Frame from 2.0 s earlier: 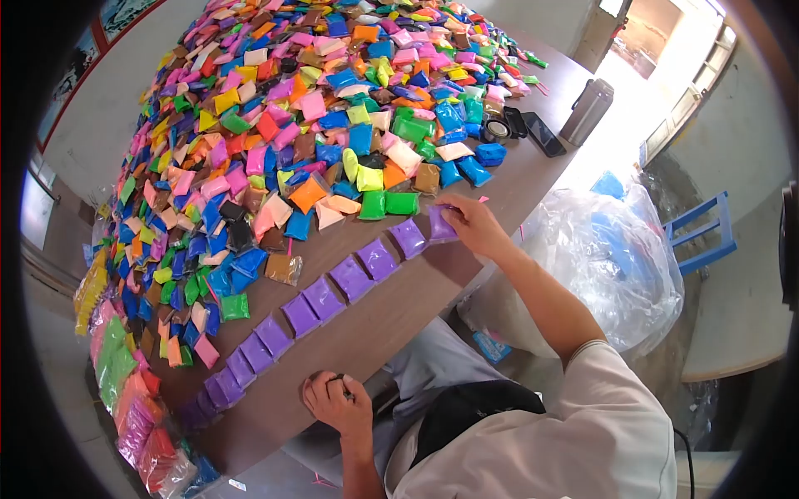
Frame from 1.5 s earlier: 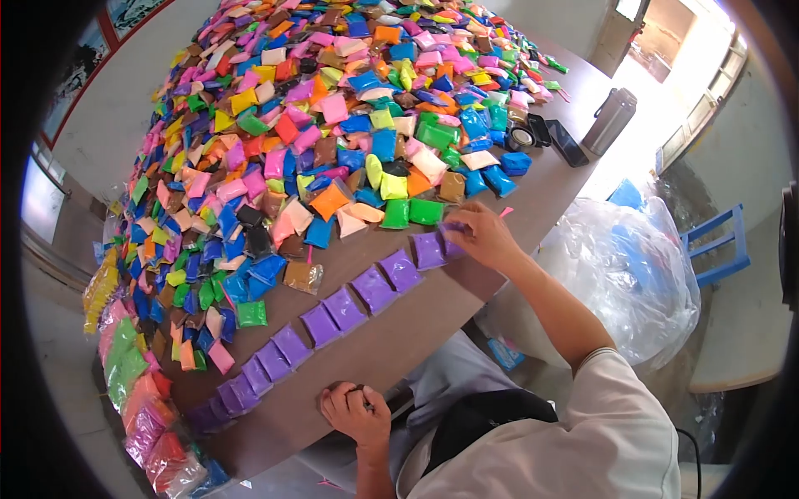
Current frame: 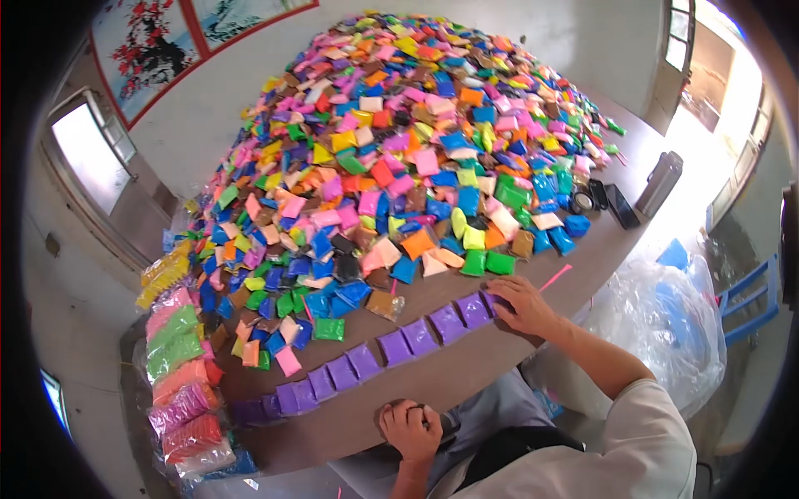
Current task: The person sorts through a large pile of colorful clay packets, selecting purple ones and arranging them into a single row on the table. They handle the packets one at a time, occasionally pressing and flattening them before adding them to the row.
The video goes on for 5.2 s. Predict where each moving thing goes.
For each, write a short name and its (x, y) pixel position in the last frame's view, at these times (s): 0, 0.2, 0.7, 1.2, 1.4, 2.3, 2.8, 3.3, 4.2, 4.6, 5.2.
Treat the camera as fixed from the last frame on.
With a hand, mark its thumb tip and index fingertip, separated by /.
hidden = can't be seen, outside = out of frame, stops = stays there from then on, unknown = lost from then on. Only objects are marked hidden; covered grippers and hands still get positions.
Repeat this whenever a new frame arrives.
purple clay packet: hidden hidden hidden hidden hidden hidden hidden hidden (396, 164) (548, 351) hidden
left hand: (425, 409)/(421, 415) (426, 413)/(420, 418) (317, 430)/(316, 437) (324, 425)/(321, 435) (324, 425)/(323, 435) (323, 428)/(322, 439) (316, 413)/(319, 427) (315, 410)/(317, 425) (318, 419)/(318, 428) (316, 415)/(318, 431) (311, 413)/(311, 428)
right hand: (498, 308)/(491, 292) (495, 303)/(492, 287) (434, 269)/(430, 262) (399, 320)/(396, 314) (398, 321)/(395, 314) (375, 280)/(380, 274) (311, 156)/(307, 137) (280, 117)/(280, 103) (388, 166)/(389, 157) (544, 266)/(546, 264) (623, 313)/(609, 315)

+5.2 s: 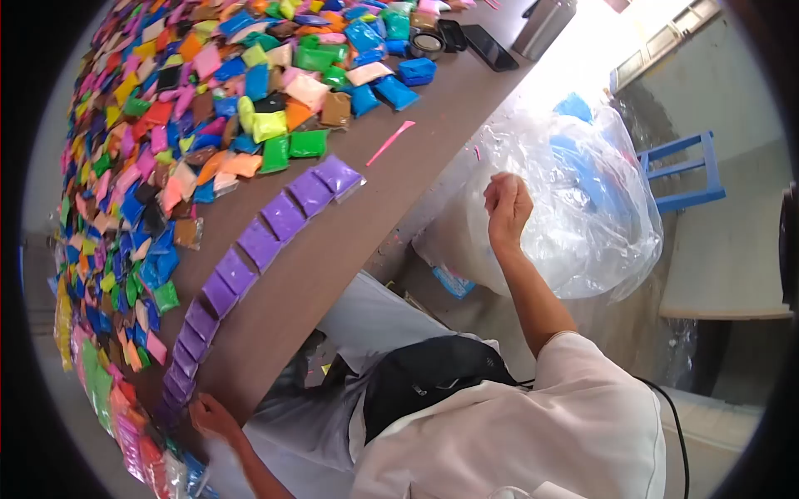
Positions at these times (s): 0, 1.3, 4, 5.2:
left hand: (198, 393)/(209, 407) (342, 232)/(339, 255) (352, 226)/(346, 243) (352, 240)/(342, 256)
right hand: (504, 176)/(484, 181) (442, 177)/(428, 185) (397, 172)/(394, 179) (438, 188)/(428, 186)

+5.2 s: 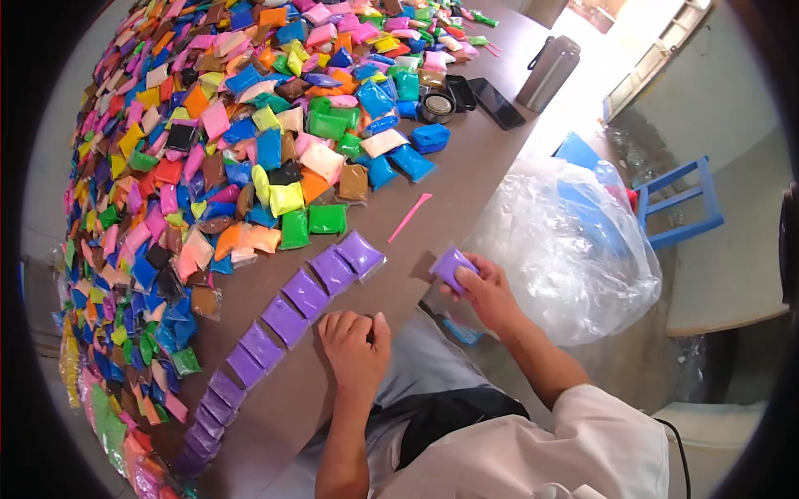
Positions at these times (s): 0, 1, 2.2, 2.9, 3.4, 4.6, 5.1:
purple clay packet: (453, 269) (412, 208) hidden (379, 237) stops
pink plastic clay tool: (409, 217) (389, 186) hidden hidden hidden hidden hidden
left hand: (380, 318)/(370, 333) (366, 364)/(360, 369) (368, 364)/(362, 370) (369, 366)/(362, 368) (369, 370)/(362, 371) (371, 389)/(358, 377) (372, 402)/(356, 390)
right hand: (459, 266)/(448, 261) (414, 200)/(401, 196) (355, 260)/(346, 236) (310, 308)/(291, 286) (267, 353)/(242, 327) (226, 400)/(205, 371) (220, 437)/(193, 418)

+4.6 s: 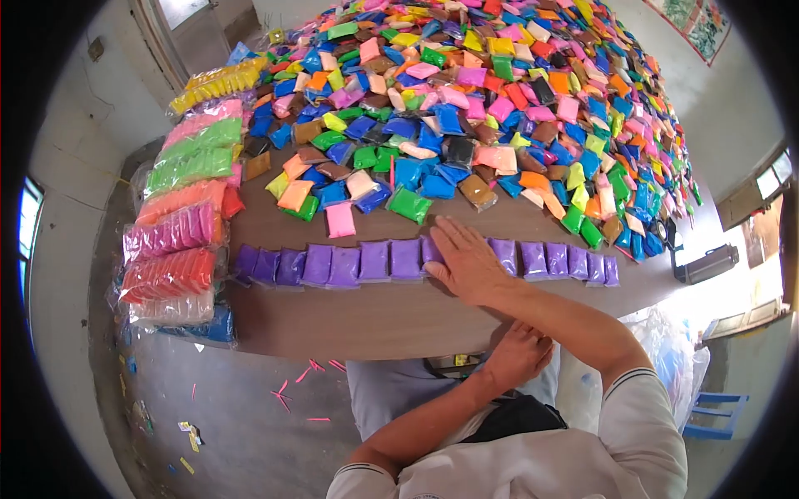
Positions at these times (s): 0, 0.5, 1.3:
left hand: (548, 351)/(555, 334) (541, 360)/(551, 341) (525, 364)/(534, 348)
right hand: (429, 264)/(434, 228) (372, 282)/(368, 243) (331, 291)/(322, 255)

